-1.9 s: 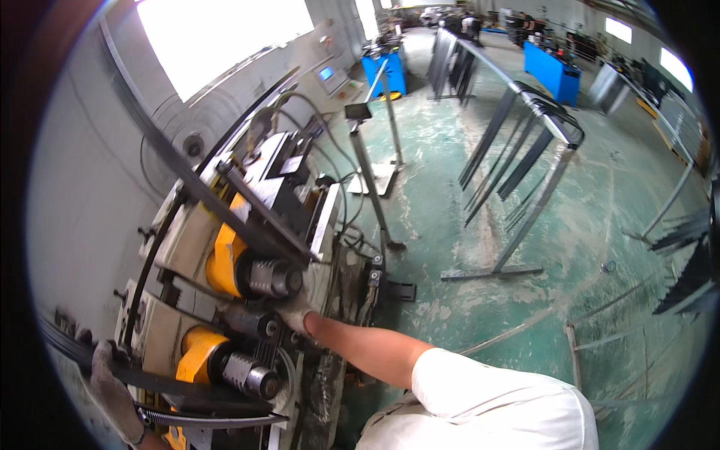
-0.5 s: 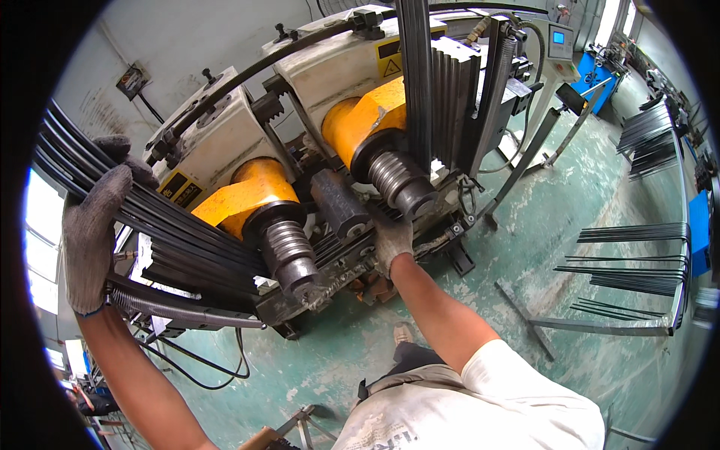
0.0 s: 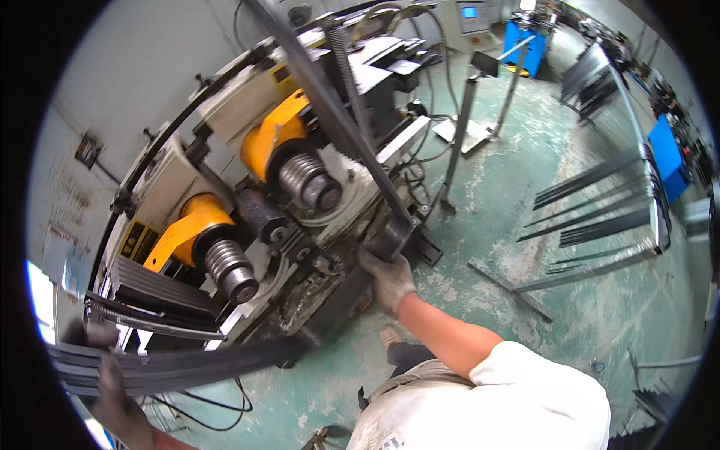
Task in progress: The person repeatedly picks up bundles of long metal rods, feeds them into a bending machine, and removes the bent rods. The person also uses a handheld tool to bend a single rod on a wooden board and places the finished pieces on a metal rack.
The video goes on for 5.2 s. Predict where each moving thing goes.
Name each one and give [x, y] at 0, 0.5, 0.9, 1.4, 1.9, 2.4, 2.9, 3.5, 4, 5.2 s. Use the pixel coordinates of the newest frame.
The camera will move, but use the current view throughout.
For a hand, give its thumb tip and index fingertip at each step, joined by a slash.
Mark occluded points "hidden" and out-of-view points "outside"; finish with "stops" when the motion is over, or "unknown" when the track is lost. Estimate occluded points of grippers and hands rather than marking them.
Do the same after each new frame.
bundle of bent black metal rods: [332, 315] [642, 266] [657, 217] [656, 176] [648, 186] hidden hidden hidden hidden hidden
U-shaped black metal rod: hidden hidden hidden hidden hidden [467, 411] outside outside outside hidden
left hand: [102, 354]/[81, 322] [374, 382]/[380, 368] [484, 346]/[478, 334] [462, 371]/[453, 363] [453, 401]/[446, 395] [454, 446]/[456, 439] outside outside outside unknown
right hand: [368, 248]/[368, 245] [636, 264]/[639, 264] [660, 219]/[661, 219] [660, 185]/[661, 179] [662, 217]/[663, 205] [525, 362]/[514, 359] outside outside outside unknown

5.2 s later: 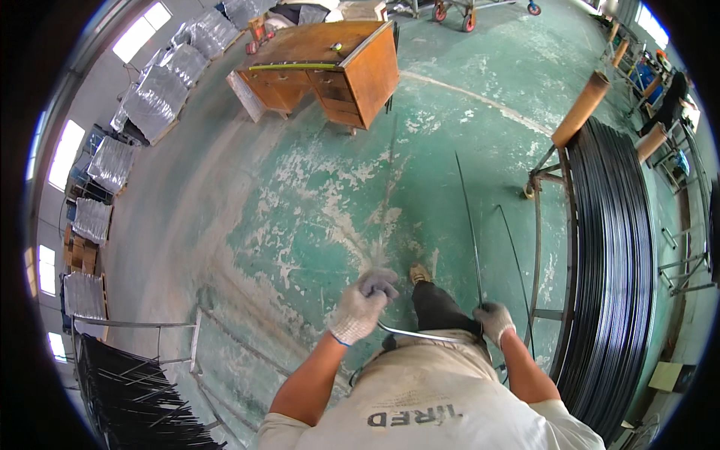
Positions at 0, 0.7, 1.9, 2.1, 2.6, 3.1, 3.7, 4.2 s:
U-shaped black metal rod: [425, 335] [298, 131] [236, 73] [232, 69] [231, 69] [239, 73] stops
left hand: [380, 296]/[391, 279] [248, 141]/[247, 138] [215, 90]/[214, 90] [212, 83]/[211, 83] [212, 81]/[211, 81] [221, 84]/[220, 85] stops
right hand: [476, 311]/[477, 311] [336, 85]/[342, 90] [249, 53]/[249, 52] [246, 50]/[246, 50] [241, 55]/[240, 55] [247, 60]/[248, 60] stops

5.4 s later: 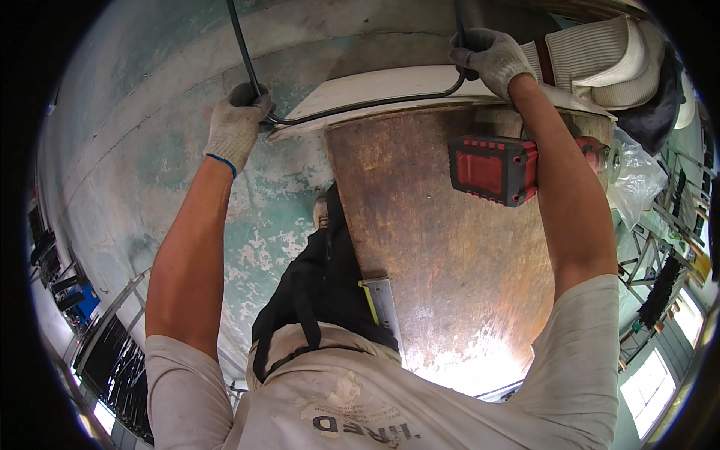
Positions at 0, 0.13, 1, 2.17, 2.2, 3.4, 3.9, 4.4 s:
U-shaped black metal rod: [369, 103] [370, 103] [371, 100] [232, 359] [234, 361] [262, 433] outside outside
left hand: [267, 97]/[267, 91] [267, 97]/[268, 91] [267, 99]/[265, 91] [214, 391]/[212, 387] [220, 394]/[218, 390] [280, 446]/[280, 445] outside outside
right hand: [451, 51]/[453, 47] [452, 52]/[454, 47] [452, 50]/[455, 46] [222, 301]/[218, 297] [223, 305]/[220, 301] [237, 419]/[239, 416] [256, 449]/[258, 448] outside

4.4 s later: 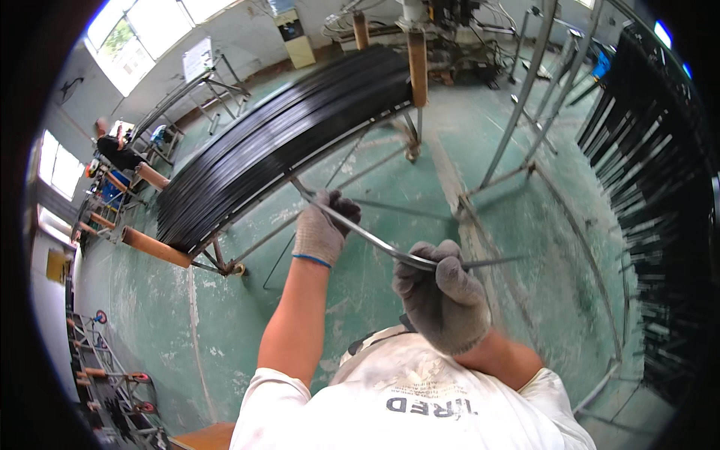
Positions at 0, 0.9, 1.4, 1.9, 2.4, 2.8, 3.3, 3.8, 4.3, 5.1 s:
U-shaped black metal rod: [366, 234] [339, 153] [344, 133] [334, 136] [341, 136] [374, 176] [388, 199] [388, 205] [419, 154] [466, 66]
left hand: [317, 188]/[333, 193] [358, 131]/[360, 144] [358, 126]/[356, 136] [356, 129]/[354, 139] [358, 133]/[354, 142] [345, 160]/[345, 165] [330, 170]/[333, 164] [347, 165]/[352, 166] [393, 135]/[395, 137] [456, 73]/[454, 74]
right hand: [454, 261]/[443, 256] [402, 145]/[389, 123] [382, 122]/[372, 107] [376, 120]/[364, 111] [405, 110]/[381, 107] [453, 151]/[454, 163] [460, 199]/[454, 198] [454, 190]/[453, 187] [464, 122]/[463, 122] [481, 29]/[482, 35]

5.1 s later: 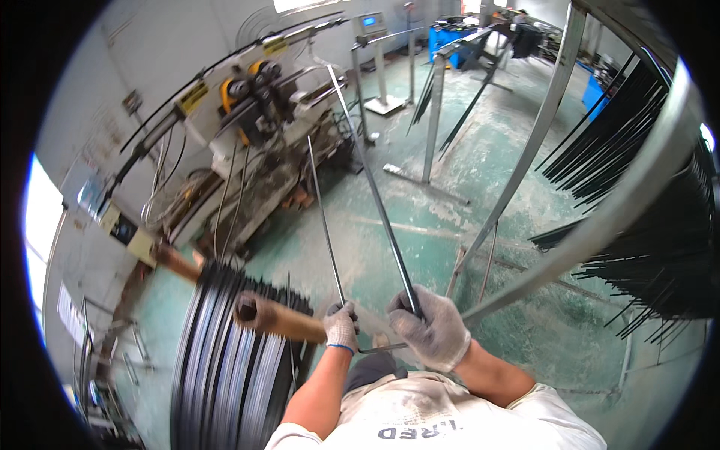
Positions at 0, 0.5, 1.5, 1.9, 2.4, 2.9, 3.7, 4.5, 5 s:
bundle of bent black metal rods: [470, 47] [470, 47] [466, 49] [477, 46] [481, 42] [491, 37] stops
U-shaped black metal rod: [385, 348] [381, 192] [384, 67] [414, 62] [412, 45] [432, 45] [460, 33] [453, 45] [452, 44]
left hand: [349, 302]/[349, 306] [344, 178]/[343, 180] [378, 61]/[377, 61] [392, 47]/[391, 47] [401, 32]/[399, 32] [431, 32]/[428, 32] [456, 22]/[454, 22] [443, 45]/[441, 46] [441, 41]/[440, 43]
right hand: [395, 314]/[399, 314] [409, 151]/[412, 152] [450, 53]/[453, 54] [459, 44]/[464, 49] [464, 39]/[471, 43] [473, 30]/[475, 33] [454, 27]/[452, 26] [454, 34]/[453, 33] [456, 33]/[456, 33]

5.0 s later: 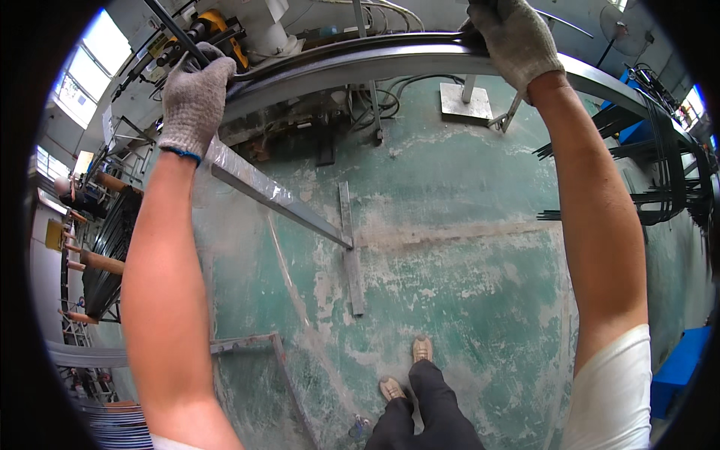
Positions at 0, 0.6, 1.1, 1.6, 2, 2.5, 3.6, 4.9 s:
U-shaped black metal rod: [349, 47] [346, 36] [354, 35] [351, 33] [357, 27] [358, 42] [262, 198] [243, 183]
U-shaped black metal rod: [349, 42] [346, 31] [354, 30] [350, 28] [356, 22] [358, 37] [250, 206] [245, 192]
left hand: [225, 61]/[226, 66] [212, 55]/[216, 50] [222, 46]/[219, 54] [216, 57]/[217, 55] [221, 56]/[221, 62] [222, 63]/[225, 69] [235, 83]/[237, 78] [224, 77]/[233, 75]
right hand: [475, 7]/[473, 3] [474, 5]/[468, 1] [480, 9]/[472, 0] [483, 10]/outside outside [473, 7]/[477, 2] [334, 261]/[341, 251] [216, 249]/[225, 236]

